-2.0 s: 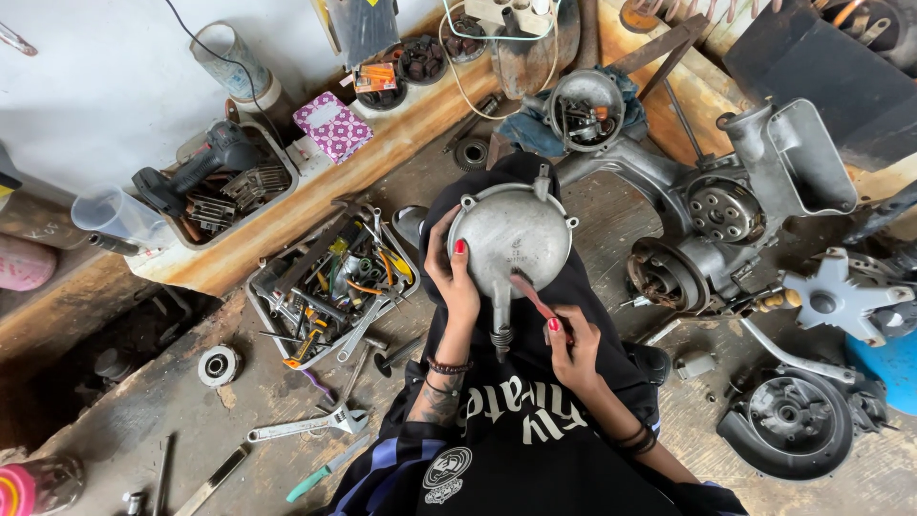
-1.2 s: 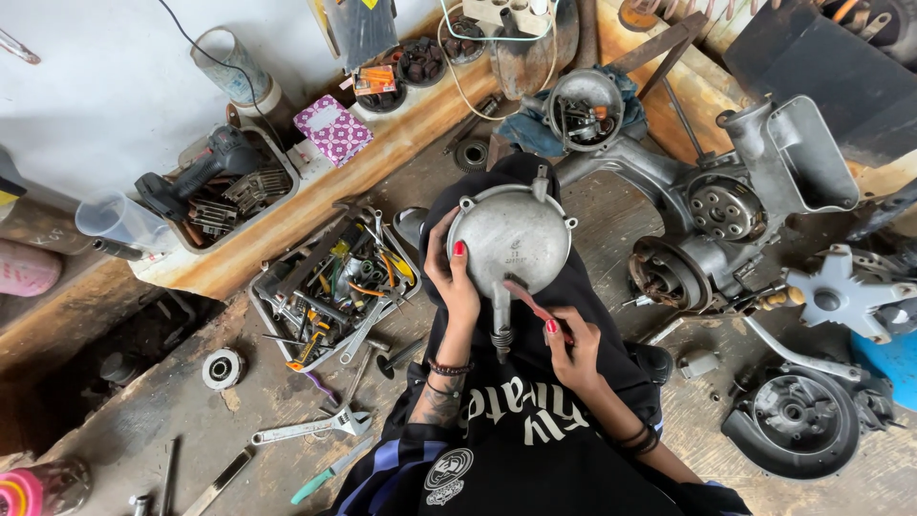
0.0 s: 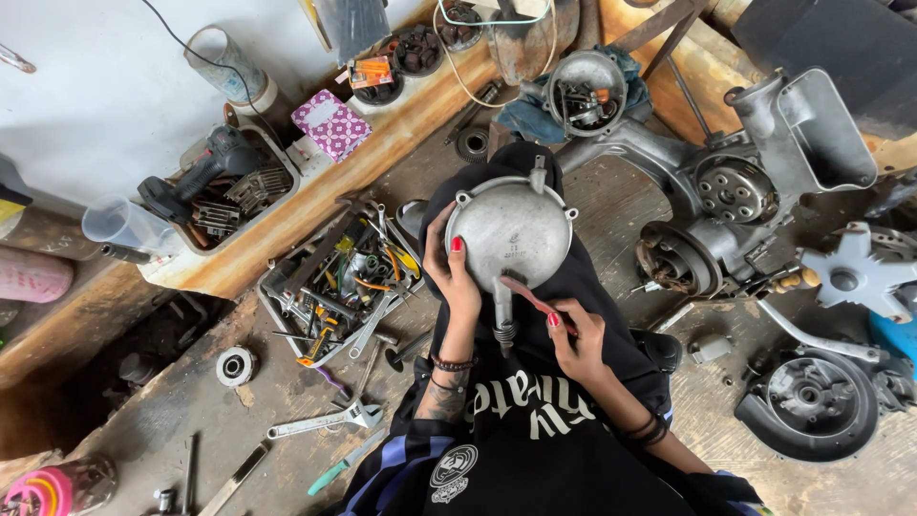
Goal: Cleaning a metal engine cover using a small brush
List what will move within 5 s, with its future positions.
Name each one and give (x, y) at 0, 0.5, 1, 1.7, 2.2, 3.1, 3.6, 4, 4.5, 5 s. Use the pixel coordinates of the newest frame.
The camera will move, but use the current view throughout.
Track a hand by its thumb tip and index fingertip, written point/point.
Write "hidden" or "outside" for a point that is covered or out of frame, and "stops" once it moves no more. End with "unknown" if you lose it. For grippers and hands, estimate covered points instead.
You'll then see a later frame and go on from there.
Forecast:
small red brush: (536, 301) (534, 304) (526, 312) (535, 304) (536, 302) (535, 304) (527, 310) stops

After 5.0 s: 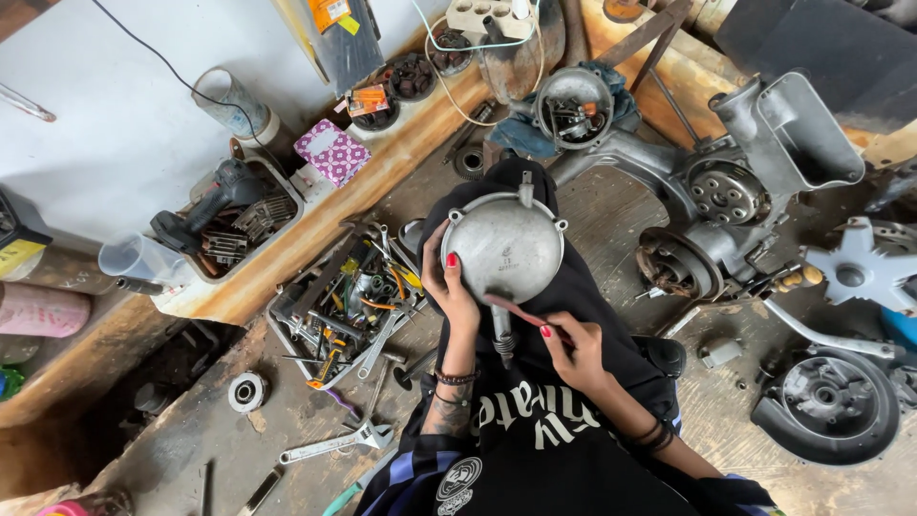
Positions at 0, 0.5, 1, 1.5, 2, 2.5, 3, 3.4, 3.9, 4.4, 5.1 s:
small red brush: (523, 314) (542, 299) (527, 310) (546, 297) (553, 298) (559, 290) (553, 295) (546, 294) (541, 295) (544, 295) (554, 288)
right hand: (546, 324)/(541, 327) (562, 314)/(548, 315) (549, 322)/(541, 322) (562, 316)/(549, 309) (574, 320)/(561, 306) (573, 315)/(568, 297) (564, 318)/(561, 299) (561, 318)/(553, 298) (560, 317)/(551, 298) (562, 316)/(552, 298) (568, 315)/(558, 295)

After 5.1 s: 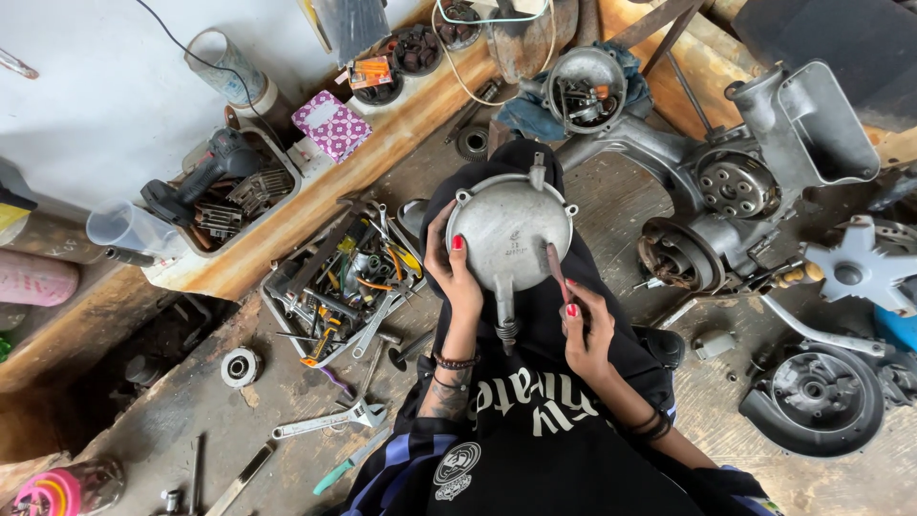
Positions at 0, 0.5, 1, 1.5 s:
small red brush: (560, 280) (548, 290) stops

